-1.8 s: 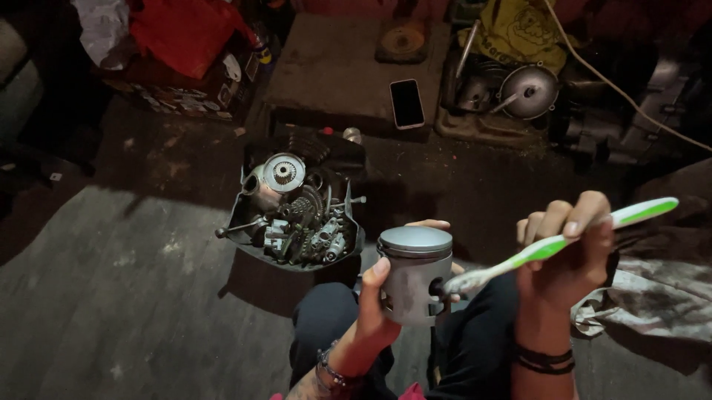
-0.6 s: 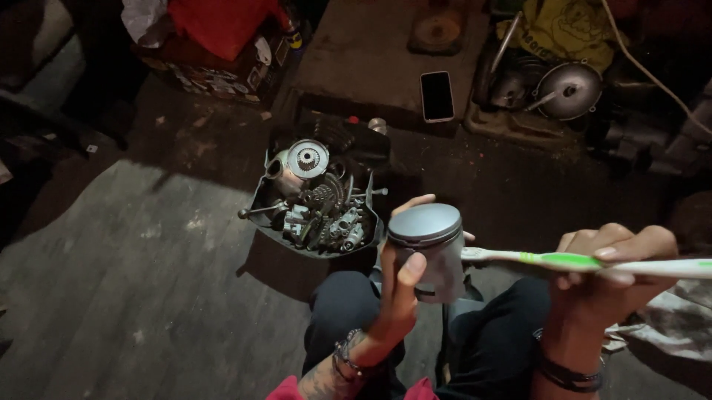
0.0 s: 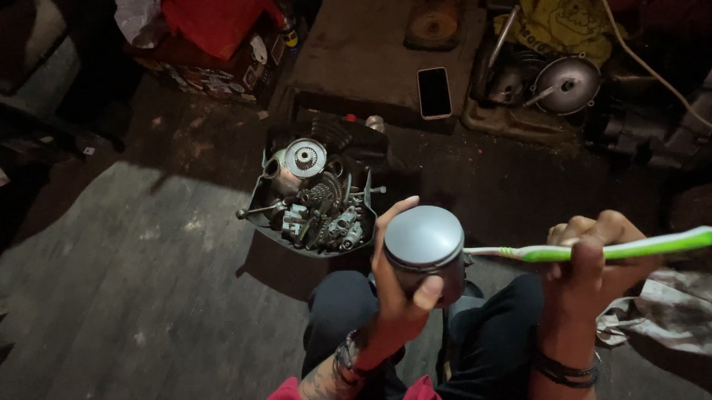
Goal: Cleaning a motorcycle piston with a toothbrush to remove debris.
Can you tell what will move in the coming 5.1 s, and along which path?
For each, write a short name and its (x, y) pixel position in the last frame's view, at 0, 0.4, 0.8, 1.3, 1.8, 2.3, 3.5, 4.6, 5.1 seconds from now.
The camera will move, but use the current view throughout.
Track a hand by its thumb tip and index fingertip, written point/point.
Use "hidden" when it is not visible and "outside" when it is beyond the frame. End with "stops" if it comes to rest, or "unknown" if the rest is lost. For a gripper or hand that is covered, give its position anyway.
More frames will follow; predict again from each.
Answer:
left hand: (439, 278)/(420, 207) (423, 259)/(414, 194) (430, 265)/(422, 198) (418, 259)/(422, 194) (424, 266)/(419, 196) (433, 272)/(426, 205) (429, 260)/(427, 197) (421, 258)/(426, 195) (421, 258)/(426, 196)
right hand: (580, 241)/(584, 256) (638, 254)/(613, 226) (640, 272)/(615, 247) (630, 269)/(618, 246) (642, 285)/(624, 248) (643, 283)/(615, 251) (618, 264)/(609, 254) (649, 273)/(633, 252) (648, 281)/(669, 237)

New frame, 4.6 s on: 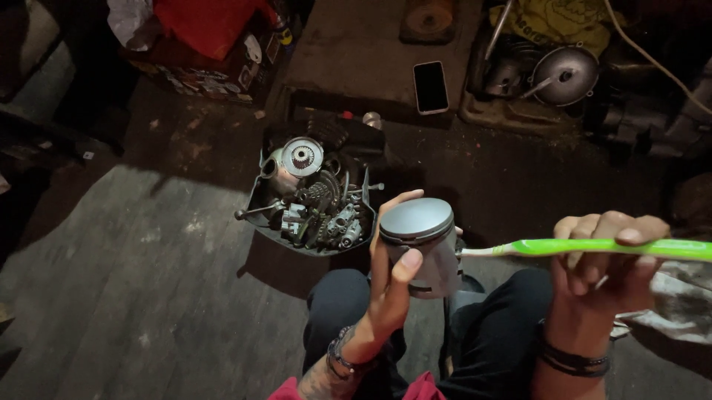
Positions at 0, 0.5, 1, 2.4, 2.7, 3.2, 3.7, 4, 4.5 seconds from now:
green and white toothbrush: (576, 246) (576, 249) (572, 252) (576, 244) (565, 235) (566, 260) (575, 245) (572, 251) (574, 264)
left hand: (416, 254)/(420, 190) (416, 254)/(420, 191) (412, 252)/(419, 189) (423, 252)/(422, 192) (425, 254)/(421, 192) (420, 252)/(431, 195) (424, 250)/(425, 192) (421, 253)/(426, 192) (425, 249)/(435, 196)
right hand: (647, 262)/(630, 241) (646, 271)/(666, 225) (707, 272)/(700, 252) (704, 268)/(687, 242) (701, 239)/(655, 255) (698, 297)/(710, 283) outside/(679, 229) (711, 264)/(694, 257) (699, 277)/(706, 264)

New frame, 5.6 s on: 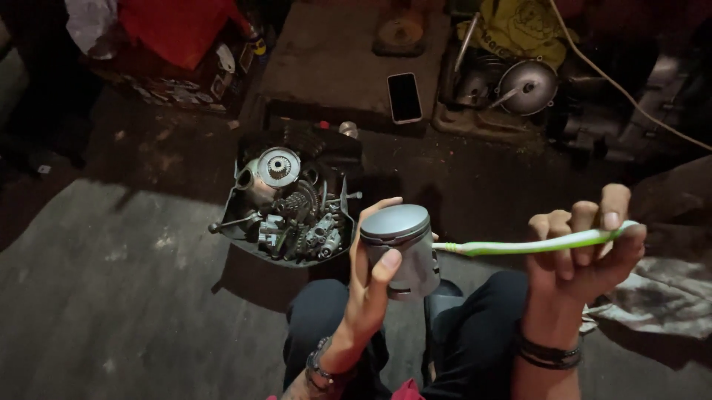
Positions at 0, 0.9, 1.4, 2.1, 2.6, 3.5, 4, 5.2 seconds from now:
silver motorcycle piston: (400, 251) (430, 263) (425, 266) (396, 252) (398, 265) (401, 263) (395, 260) (413, 270)
green and white toothbrush: (530, 247) (545, 235) (540, 235) (525, 233) (509, 222) (525, 231) (519, 224) (534, 227)
left hand: (396, 257)/(399, 198) (445, 284)/(416, 206) (437, 288)/(432, 223) (375, 243)/(402, 227) (403, 277)/(414, 235) (394, 265)/(411, 227) (382, 262)/(402, 220) (418, 288)/(422, 233)
right hand: (644, 232)/(615, 226) (664, 212)/(616, 219) (656, 216)/(602, 217) (651, 235)/(610, 210) (553, 199)/(537, 170) (619, 232)/(597, 224) (564, 219)/(548, 183) (606, 214)/(575, 207)

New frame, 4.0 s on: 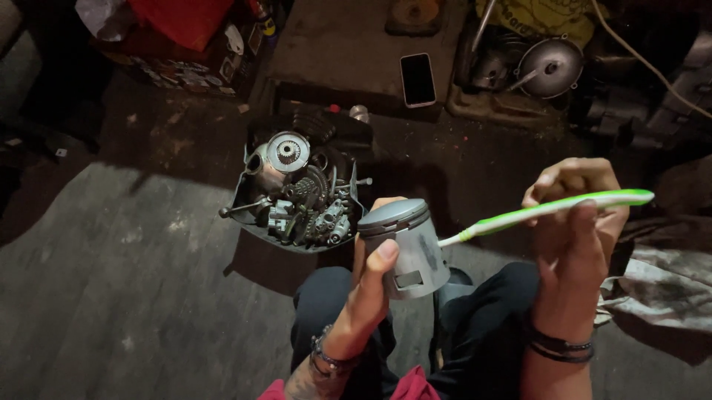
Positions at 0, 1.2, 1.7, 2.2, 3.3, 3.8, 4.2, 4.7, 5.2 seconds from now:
silver motorcycle piston: (404, 248) (422, 258) (414, 256) (425, 261) (426, 263) (412, 258) (418, 260) (424, 262) (424, 254)
green and white toothbrush: (536, 211) (552, 215) (548, 205) (548, 209) (568, 198) (570, 200) (537, 195) (534, 197) (549, 206)
left hand: (391, 250)/(412, 206) (428, 277)/(433, 220) (413, 270)/(423, 219) (435, 281)/(424, 216) (438, 284)/(422, 214) (409, 273)/(418, 216) (417, 274)/(428, 221) (425, 275)/(433, 220) (438, 282)/(414, 209)
right hand: (586, 206)/(570, 168) (634, 202)/(599, 194) (609, 199)/(586, 182) (617, 193)/(585, 179) (615, 170)/(599, 185) (620, 170)/(591, 171) (576, 169)/(556, 168) (569, 168)/(553, 170) (574, 176)/(575, 183)

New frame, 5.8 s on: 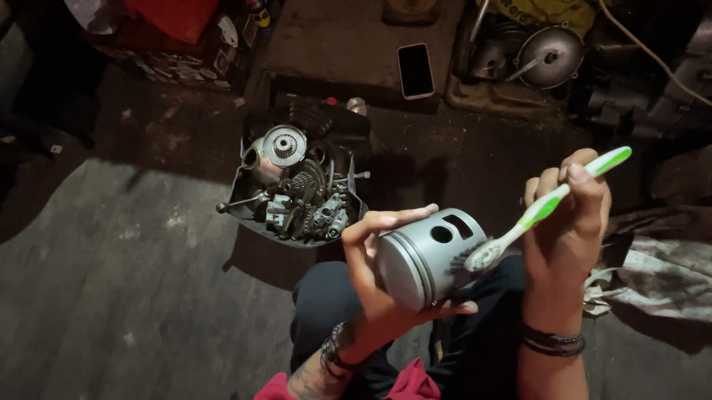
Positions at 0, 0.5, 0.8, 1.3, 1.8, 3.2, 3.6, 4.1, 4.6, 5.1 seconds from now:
silver motorcycle piston: (432, 258) (425, 253) (424, 253) (419, 247) (420, 250) (434, 255) (431, 255) (435, 256) (433, 256) (433, 278)
green and white toothbrush: (548, 203) (544, 202) (527, 213) (543, 205) (553, 202) (542, 209) (541, 211) (557, 210) (567, 201) (564, 203)
left hand: (466, 310)/(389, 221) (471, 299)/(395, 227) (469, 299)/(392, 227) (466, 289)/(388, 224) (466, 293)/(385, 234) (481, 296)/(407, 238) (475, 296)/(401, 231) (476, 299)/(403, 228) (475, 302)/(408, 223) (447, 329)/(413, 229)
right hand: (578, 173)/(579, 168) (570, 172)/(571, 174) (554, 181)/(554, 184) (571, 175)/(571, 176) (587, 173)/(587, 171) (568, 180)/(567, 183) (569, 180)/(568, 186) (586, 181)/(584, 181) (598, 176)/(601, 176) (593, 176)/(600, 184)

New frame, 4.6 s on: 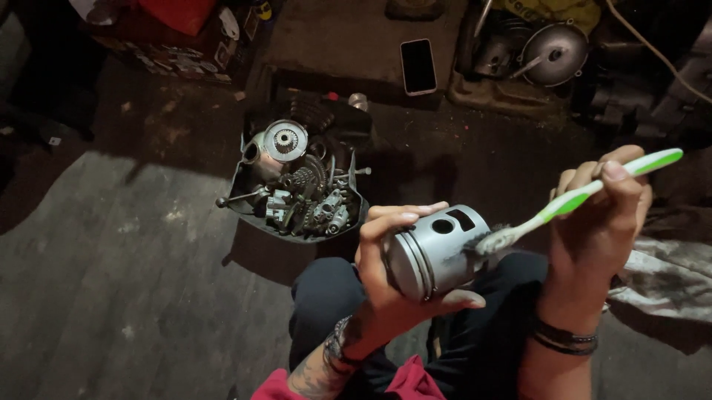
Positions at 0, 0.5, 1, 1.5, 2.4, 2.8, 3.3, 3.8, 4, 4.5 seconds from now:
silver motorcycle piston: (438, 252) (438, 275) (437, 281) (443, 287) (446, 292) (448, 296) (452, 297) stops
green and white toothbrush: (576, 198) (573, 199) (567, 205) (555, 227) (538, 217) (542, 211) (520, 224) (531, 209) (519, 222) (542, 207)
left hand: (480, 300)/(413, 218) (452, 328)/(418, 225) (428, 320)/(427, 229) (430, 307)/(440, 234) (434, 314)/(447, 243) (439, 318)/(451, 244) (447, 317)/(459, 248) (452, 323)/(463, 248) (452, 325)/(465, 250) (455, 322)/(468, 252)
right hand: (609, 172)/(612, 173) (604, 172)/(611, 181) (602, 158)/(585, 173) (579, 175)/(568, 191) (548, 166)/(539, 178) (559, 161)/(551, 175) (529, 172)/(525, 185) (548, 162)/(543, 175) (535, 172)/(528, 185) (565, 162)/(558, 173)

